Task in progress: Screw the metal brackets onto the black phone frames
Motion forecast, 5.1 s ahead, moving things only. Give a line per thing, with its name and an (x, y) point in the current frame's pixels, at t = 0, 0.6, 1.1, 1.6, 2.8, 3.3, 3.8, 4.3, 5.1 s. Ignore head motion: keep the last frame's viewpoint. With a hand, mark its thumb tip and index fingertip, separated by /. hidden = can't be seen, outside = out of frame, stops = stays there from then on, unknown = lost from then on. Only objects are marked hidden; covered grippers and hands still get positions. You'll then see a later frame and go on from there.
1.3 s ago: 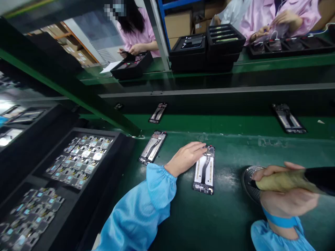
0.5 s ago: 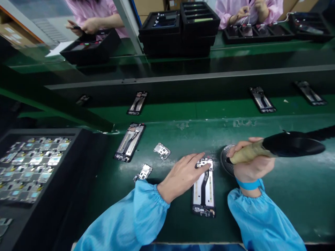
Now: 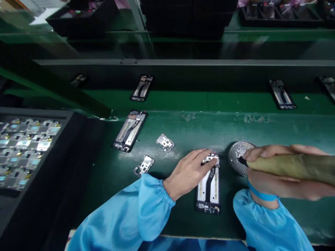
electric screwdriver with taped grip: (298, 167) (268, 148) (260, 149) (260, 146) (299, 146) (296, 162) (253, 150) (308, 162) hidden
left hand: (209, 166)/(215, 160) (211, 167)/(217, 159) (211, 166)/(216, 158) (210, 166)/(215, 159) (205, 168)/(207, 159) stops
right hand: (324, 184)/(285, 145) (281, 163)/(252, 136) (266, 161)/(243, 141) (265, 161)/(243, 138) (309, 160)/(274, 136) (324, 177)/(282, 142) (257, 153)/(235, 140) (329, 177)/(288, 142) unknown

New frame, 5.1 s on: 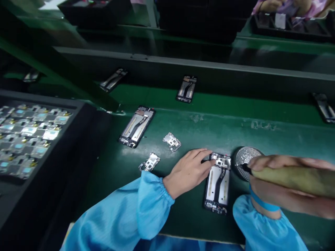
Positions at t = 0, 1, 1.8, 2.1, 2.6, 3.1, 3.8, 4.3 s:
electric screwdriver with taped grip: hidden (267, 174) (266, 168) (262, 172) (282, 167) (279, 158) (263, 156) hidden
black phone frame: (218, 183) (211, 184) (211, 183) (211, 183) (214, 184) (215, 183) (212, 183) (218, 184)
left hand: (210, 168)/(213, 162) (212, 169)/(214, 163) (211, 169)/(213, 164) (211, 169)/(213, 164) (210, 172)/(215, 165) (212, 170)/(214, 162) (212, 170)/(213, 164) (218, 192)/(218, 180)

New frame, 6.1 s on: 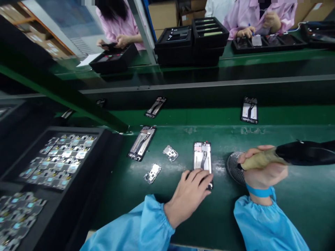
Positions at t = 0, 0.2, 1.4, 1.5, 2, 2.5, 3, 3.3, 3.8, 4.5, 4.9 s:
electric screwdriver with taped grip: (277, 155) (274, 159) (268, 161) (269, 160) (269, 160) (268, 160) (271, 160) (275, 156) (278, 152) (253, 153) (272, 157)
black phone frame: (203, 164) (200, 172) (200, 171) (200, 170) (200, 171) (201, 170) (203, 168) (204, 168) (211, 186) (204, 184) (206, 186)
silver metal bracket: (170, 153) (170, 153) (202, 152) (203, 152) (202, 153) (201, 152) (199, 150) (200, 150) (214, 168) stops
left hand: (211, 190)/(212, 176) (196, 185)/(200, 178) (198, 155)/(198, 151) (198, 157)/(200, 153) (196, 158)/(201, 152) (196, 157)/(201, 151) (196, 156)/(198, 151) (198, 158)/(201, 154) (210, 173)/(214, 169) stops
right hand: (286, 166)/(260, 150) (286, 169)/(261, 150) (286, 170)/(262, 148) (285, 170)/(262, 147) (284, 168)/(261, 148) (284, 169)/(262, 148) (284, 169)/(263, 148) (279, 166)/(260, 148) (291, 167)/(264, 146) (256, 164)/(239, 144) (273, 164)/(247, 146)

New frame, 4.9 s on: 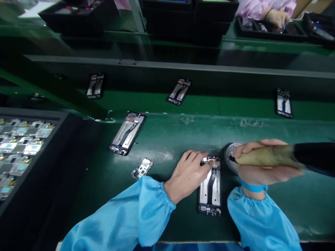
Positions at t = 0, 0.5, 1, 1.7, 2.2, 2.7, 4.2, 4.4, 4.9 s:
electric screwdriver with taped grip: (288, 155) (274, 145) (271, 157) (248, 150) (273, 144) (275, 167) (283, 145) (280, 144) (273, 150)
black phone frame: (210, 186) (214, 186) (202, 190) (202, 191) (213, 190) (202, 191) (243, 102) (262, 95) (262, 95)
black phone frame: (179, 91) (179, 91) (179, 91) (179, 91) (179, 91) (179, 91) (179, 91) (221, 88) (203, 145)
silver metal bracket: (211, 163) (215, 163) (204, 166) (204, 166) (215, 165) (204, 167) (246, 92) (263, 85) (263, 85)
left hand: (207, 167)/(212, 163) (205, 169)/(209, 163) (203, 170)/(204, 165) (202, 170)/(204, 164) (199, 168)/(202, 165) (201, 170)/(204, 165) (230, 115)/(234, 114) (222, 106)/(223, 100) (211, 158)/(210, 146)
right hand: (291, 164)/(255, 141) (284, 157)/(253, 139) (297, 175)/(249, 142) (260, 163)/(233, 142) (281, 156)/(252, 140) (300, 186)/(256, 148) (294, 157)/(260, 140) (289, 156)/(258, 141) (283, 156)/(258, 141)

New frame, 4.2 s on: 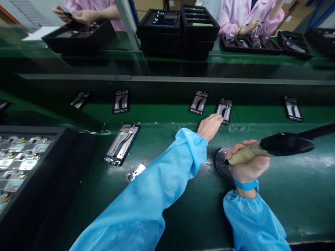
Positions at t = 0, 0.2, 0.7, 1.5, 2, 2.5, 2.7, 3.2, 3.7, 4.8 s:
electric screwdriver with taped grip: (262, 148) (259, 147) (254, 153) (256, 150) (258, 150) (257, 149) (257, 148) (264, 158) (244, 154) (253, 148)
black phone frame: (224, 112) (255, 107) stops
black phone frame: (198, 102) (200, 102) (193, 146) (189, 167) (189, 169) (190, 170) (192, 172) (200, 193) (200, 193) (204, 191)
silver metal bracket: (226, 102) (254, 99) stops
silver metal bracket: (136, 172) (136, 172) (136, 172) (188, 147) (190, 149) (190, 150) (192, 153) (201, 169) (201, 170) (204, 168)
left hand: (219, 122)/(223, 121) (211, 114)/(212, 109) (204, 164)/(202, 152) (181, 152)/(185, 146) (183, 155)/(190, 150) (186, 155)/(191, 149) (189, 159)/(193, 154) (199, 174)/(202, 168) stops
right hand: (269, 159)/(244, 145) (265, 158)/(242, 146) (260, 158)/(243, 145) (267, 161)/(243, 143) (265, 157)/(243, 143) unknown

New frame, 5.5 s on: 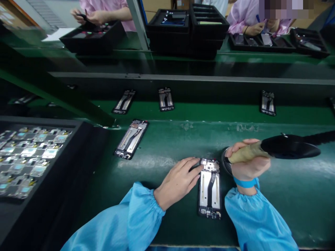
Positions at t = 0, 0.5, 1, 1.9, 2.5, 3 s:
electric screwdriver with taped grip: (263, 149) (239, 155) (234, 154) (264, 149) (244, 166) (237, 168)
right hand: (273, 162)/(247, 144) (246, 169)/(223, 147) (246, 166)/(226, 147) (275, 164)/(248, 144) (253, 174)/(223, 154) (245, 177)/(219, 158)

